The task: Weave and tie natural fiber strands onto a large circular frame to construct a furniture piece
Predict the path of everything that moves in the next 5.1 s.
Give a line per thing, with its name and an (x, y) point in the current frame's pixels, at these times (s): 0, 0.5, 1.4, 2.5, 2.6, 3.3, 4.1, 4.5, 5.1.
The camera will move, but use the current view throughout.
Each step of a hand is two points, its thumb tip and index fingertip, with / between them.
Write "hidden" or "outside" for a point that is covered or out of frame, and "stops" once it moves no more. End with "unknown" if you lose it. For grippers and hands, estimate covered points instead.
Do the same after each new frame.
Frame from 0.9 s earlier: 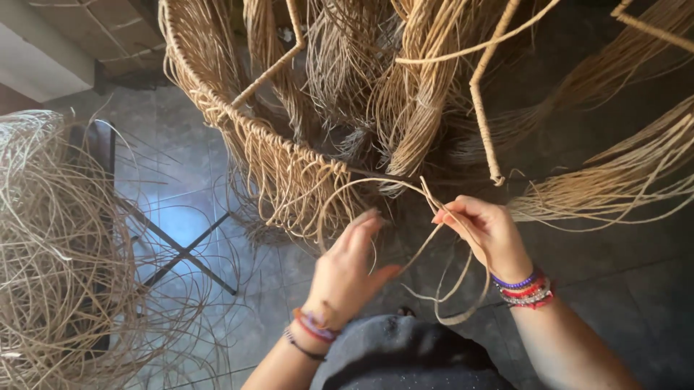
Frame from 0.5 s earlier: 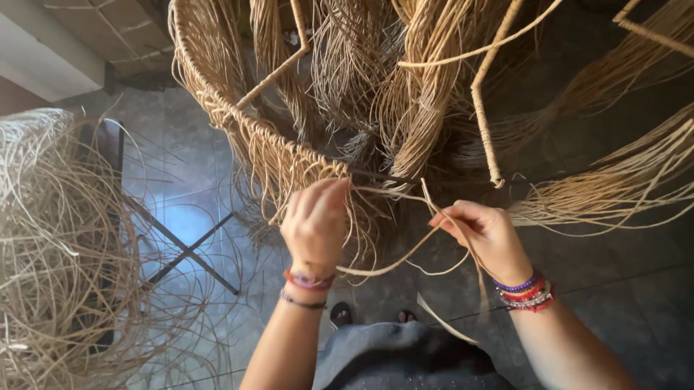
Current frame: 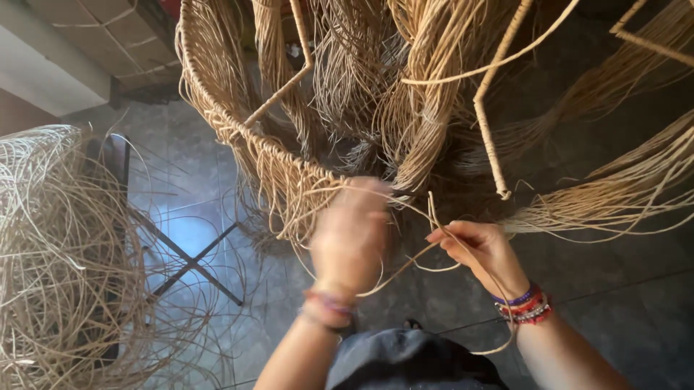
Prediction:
long tan fiber strand: (414, 258) (422, 249) (415, 263) (418, 214) (417, 228) (342, 134) (391, 224) (393, 230) (371, 215)
left hand: (377, 204)/(379, 183) (412, 220)/(431, 199) (373, 268)/(389, 243) (419, 241)/(434, 221) (405, 215)/(425, 222) (357, 129)/(365, 168) (367, 250)/(383, 281) (356, 243)/(368, 277) (372, 232)/(376, 236)
right hand: (435, 240)/(432, 236) (441, 245)/(428, 248) (445, 240)/(434, 241) (441, 233)/(432, 231) (444, 232)/(439, 224) (428, 245)/(419, 226) (406, 262)/(404, 260) (418, 212)/(417, 199) (423, 206)/(421, 197)

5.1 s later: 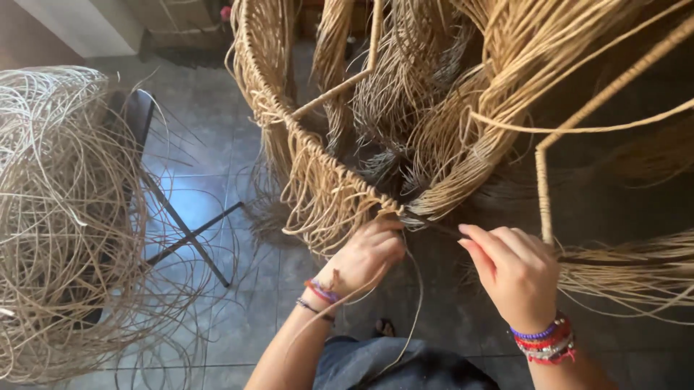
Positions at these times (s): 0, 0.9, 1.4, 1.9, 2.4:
left hand: (397, 250)/(400, 255) (105, 299)/(122, 282) outside outside outside
right hand: (463, 238)/(463, 228) (173, 322)/(138, 314) (34, 286)/outside (53, 173)/(20, 160) (19, 152)/(10, 150)

